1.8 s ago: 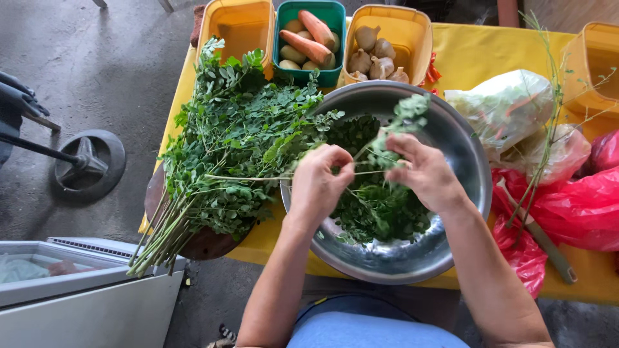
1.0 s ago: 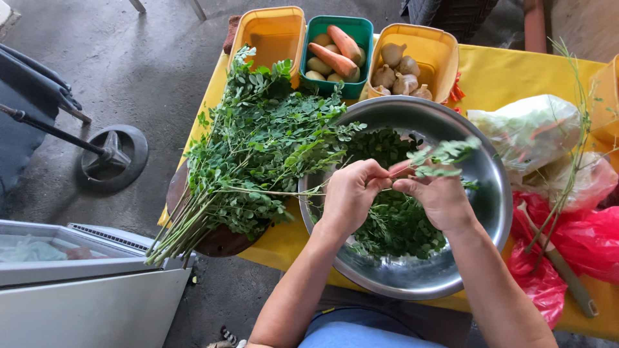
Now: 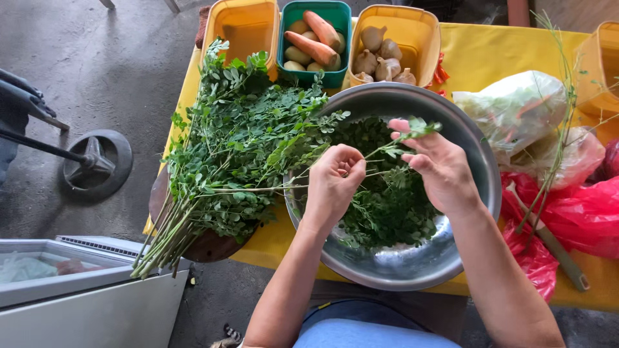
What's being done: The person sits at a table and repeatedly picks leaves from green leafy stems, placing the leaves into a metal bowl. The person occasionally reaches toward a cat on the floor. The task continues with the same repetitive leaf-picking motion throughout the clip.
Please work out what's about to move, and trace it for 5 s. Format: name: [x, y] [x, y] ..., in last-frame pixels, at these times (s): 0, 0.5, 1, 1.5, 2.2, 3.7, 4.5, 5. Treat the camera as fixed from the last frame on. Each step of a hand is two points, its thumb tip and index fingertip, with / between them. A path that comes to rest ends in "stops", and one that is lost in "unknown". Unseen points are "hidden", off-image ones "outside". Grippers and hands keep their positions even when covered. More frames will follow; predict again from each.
long branching moringa stem: [302, 187] [305, 193] [296, 190] [291, 185] [304, 175] [311, 156] [311, 147] [310, 148]
left hand: [363, 163]/[362, 163] [383, 171]/[383, 160] [358, 155]/[356, 155] [360, 157]/[358, 156] [333, 187]/[325, 176] [363, 176]/[363, 177] [358, 174]/[359, 175] [372, 185]/[371, 187]
right hand: [411, 158]/[404, 132] [390, 166]/[393, 159] [404, 162]/[406, 152] [399, 153]/[402, 147] [341, 193]/[339, 186] [368, 179]/[367, 177] [373, 188]/[368, 184] [377, 187]/[376, 185]

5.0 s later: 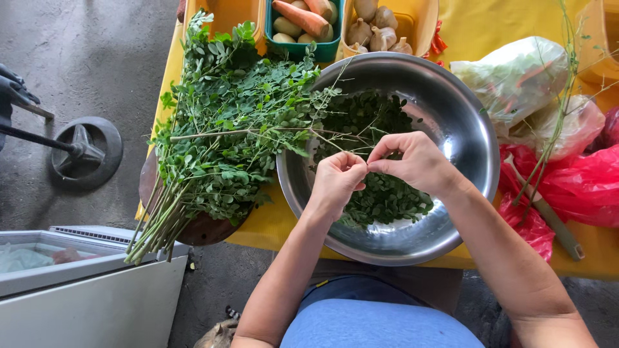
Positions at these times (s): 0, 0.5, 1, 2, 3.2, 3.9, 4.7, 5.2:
long branching moringa stem: [302, 130] [302, 125] [299, 124] [296, 137] [307, 125] [329, 87] [289, 139] [300, 147]
left hand: [367, 166]/[365, 168] [355, 162]/[356, 162] [355, 153]/[355, 153] [377, 185]/[368, 188] [334, 130]/[338, 132] [279, 119]/[289, 104] [346, 151]/[347, 153] [374, 143]/[374, 138]
right hand: [372, 168]/[371, 165] [393, 156]/[392, 150] [387, 162]/[385, 157] [309, 139]/[308, 132] [364, 140]/[366, 136] [375, 128]/[371, 122] [412, 152]/[404, 148] [377, 152]/[373, 139]

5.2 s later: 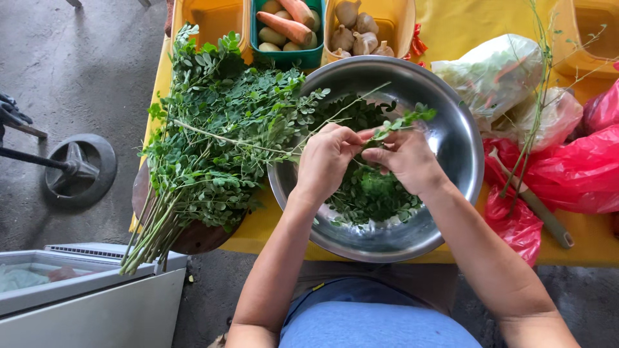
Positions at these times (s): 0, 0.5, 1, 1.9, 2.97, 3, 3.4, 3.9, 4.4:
left hand: [359, 146]/[359, 141] [354, 149]/[353, 148] [356, 144]/[355, 140] [371, 142]/[368, 138] [351, 134]/[346, 133] [350, 133]/[346, 132] [354, 162]/[348, 155] [351, 147]/[345, 144] [353, 134]/[345, 128]
right hand: [363, 155]/[358, 143] [373, 148]/[374, 146] [371, 140]/[371, 127] [376, 141]/[376, 137] [414, 129]/[414, 122] [411, 130]/[412, 124] [382, 156]/[377, 152] [420, 135]/[418, 126] [360, 165]/[361, 138]

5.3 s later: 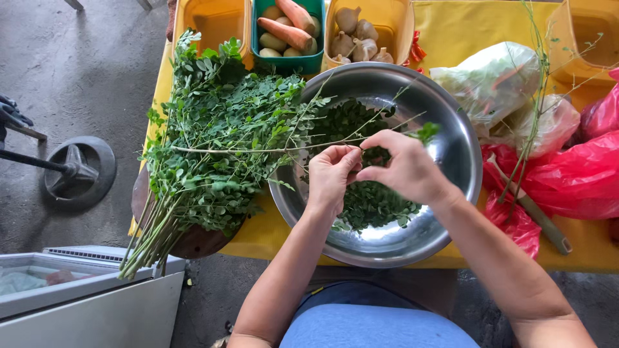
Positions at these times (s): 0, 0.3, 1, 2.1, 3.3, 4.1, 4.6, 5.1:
long branching moringa stem: [298, 148] [302, 153] [299, 143] [301, 136] [306, 146] [287, 131] [291, 128] [326, 125]
left hand: [356, 149]/[358, 151] [360, 159]/[363, 161] [338, 152]/[340, 155] [341, 158]/[344, 161] [349, 152]/[345, 141] [326, 124]/[328, 130] [339, 127]/[340, 131] [341, 113]/[344, 112]
right hand: [363, 171]/[365, 149] [366, 162]/[364, 156] [374, 166]/[372, 153] [382, 160]/[381, 154] [367, 140]/[368, 138] [398, 152]/[399, 136] [385, 161]/[384, 157] [412, 154]/[413, 149]

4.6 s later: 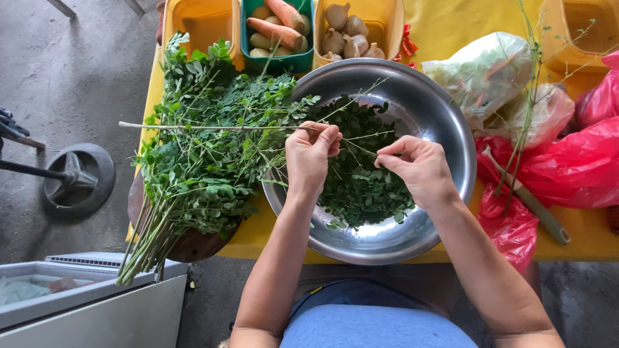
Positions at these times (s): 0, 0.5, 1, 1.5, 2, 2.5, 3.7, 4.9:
long branching moringa stem: [285, 128] [320, 123] [410, 99] [413, 98] [422, 92] [588, 66] [526, 123] [526, 123]
small moringa sprig: hidden hidden hidden hidden hidden hidden [388, 160] [370, 167]
left hand: [335, 125]/[335, 129] [335, 111]/[339, 110] [390, 155]/[391, 149] [381, 144]/[381, 146] [368, 155]/[369, 156] [417, 115]/[411, 111] [390, 167]/[387, 156] [362, 160]/[365, 158]
right hand: [381, 158]/[380, 154] [408, 151]/[409, 145] [399, 148]/[401, 145] [396, 151]/[400, 148] [401, 111]/[417, 61] [608, 60]/[610, 41] [391, 164]/[390, 162] [382, 186]/[380, 180]

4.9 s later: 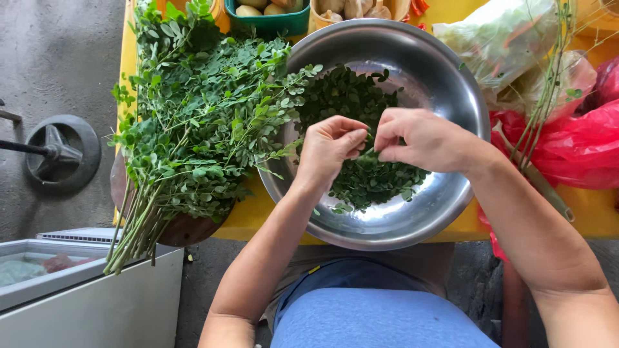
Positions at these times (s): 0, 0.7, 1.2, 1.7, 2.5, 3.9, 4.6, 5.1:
small moringa sprig: [371, 138] [373, 124] [380, 123] [391, 124] hidden hidden hidden hidden
left hand: [363, 130]/[366, 128] [363, 126]/[367, 118] [373, 128]/[373, 123] [373, 138]/[362, 105] [350, 116]/[348, 118] [376, 124]/[365, 130] [354, 124]/[347, 128] [368, 147]/[361, 149]
right hand: [384, 159]/[382, 152] [380, 130]/[377, 119] [384, 126]/[383, 126] [410, 118]/[409, 117] [396, 144]/[395, 144] [405, 114]/[405, 113] [392, 182]/[391, 172] [390, 162]/[389, 154]

